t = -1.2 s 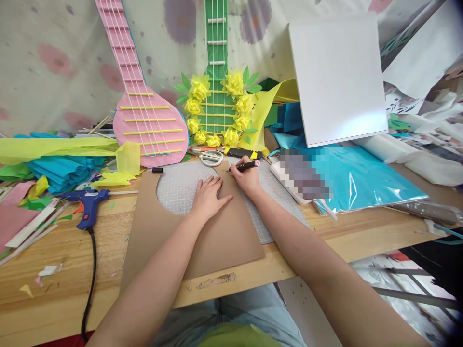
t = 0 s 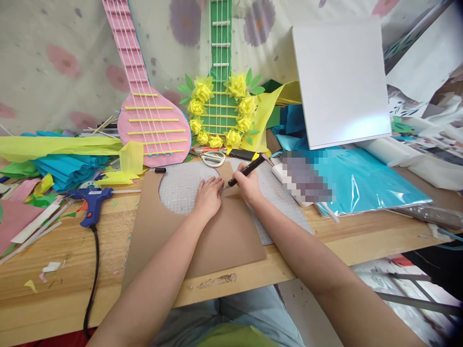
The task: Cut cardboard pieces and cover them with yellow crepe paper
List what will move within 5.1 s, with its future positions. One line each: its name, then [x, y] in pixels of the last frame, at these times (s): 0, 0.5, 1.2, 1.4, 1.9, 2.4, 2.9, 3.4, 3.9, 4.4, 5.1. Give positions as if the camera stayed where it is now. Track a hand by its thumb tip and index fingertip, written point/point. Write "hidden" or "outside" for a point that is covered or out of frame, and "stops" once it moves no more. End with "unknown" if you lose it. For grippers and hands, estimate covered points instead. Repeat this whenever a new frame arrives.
black marker pen: [247, 171] [256, 165] [245, 165] stops
right hand: [234, 174]/[241, 177] [244, 160]/[248, 166] [232, 165]/[236, 167] stops

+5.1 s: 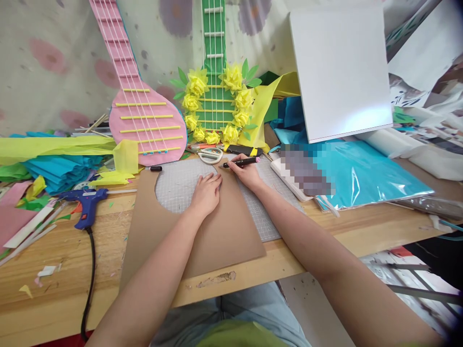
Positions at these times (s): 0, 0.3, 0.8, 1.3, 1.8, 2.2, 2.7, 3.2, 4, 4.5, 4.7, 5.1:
black marker pen: [242, 162] [242, 162] [241, 163] [241, 162] [243, 161] [244, 161] [247, 162] [249, 162] [252, 163] [254, 163] stops
right hand: [228, 162]/[233, 164] [228, 162]/[232, 165] [228, 163]/[232, 164] [228, 163]/[231, 164] [230, 162]/[234, 164] [232, 161]/[236, 163] [234, 161]/[239, 163] [236, 161]/[240, 163] [239, 161]/[244, 165] [242, 162]/[246, 164] [244, 160]/[249, 164] [244, 158]/[247, 162]

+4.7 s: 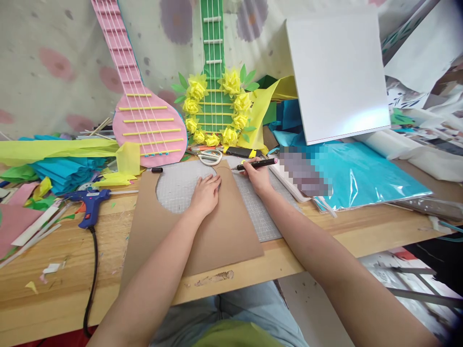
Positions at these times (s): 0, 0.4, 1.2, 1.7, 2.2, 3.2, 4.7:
left hand: [215, 188]/[223, 180] [227, 194]/[226, 180] [219, 190]/[223, 178] [208, 188]/[222, 183] stops

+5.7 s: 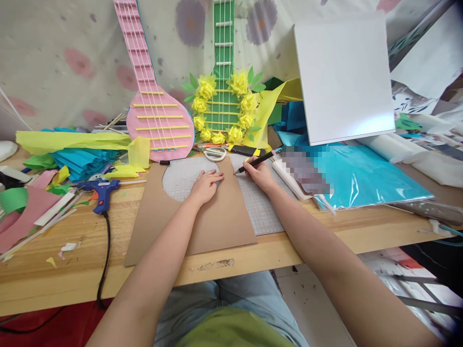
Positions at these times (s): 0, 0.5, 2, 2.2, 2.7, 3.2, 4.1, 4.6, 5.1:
black marker pen: [255, 162] [256, 163] [256, 171] [256, 172] [255, 171] stops
right hand: [243, 163]/[246, 167] [243, 163]/[247, 166] [242, 168]/[247, 173] [241, 170]/[247, 175] [242, 170]/[246, 173] [242, 171]/[247, 175] stops

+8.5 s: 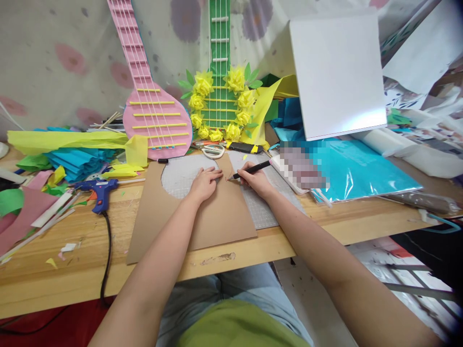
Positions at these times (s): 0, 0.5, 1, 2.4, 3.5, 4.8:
black marker pen: [251, 170] [253, 168] [253, 167] [241, 154] stops
right hand: [237, 170]/[243, 174] [239, 169]/[244, 173] [240, 167]/[245, 170] [228, 152]/[233, 157] stops

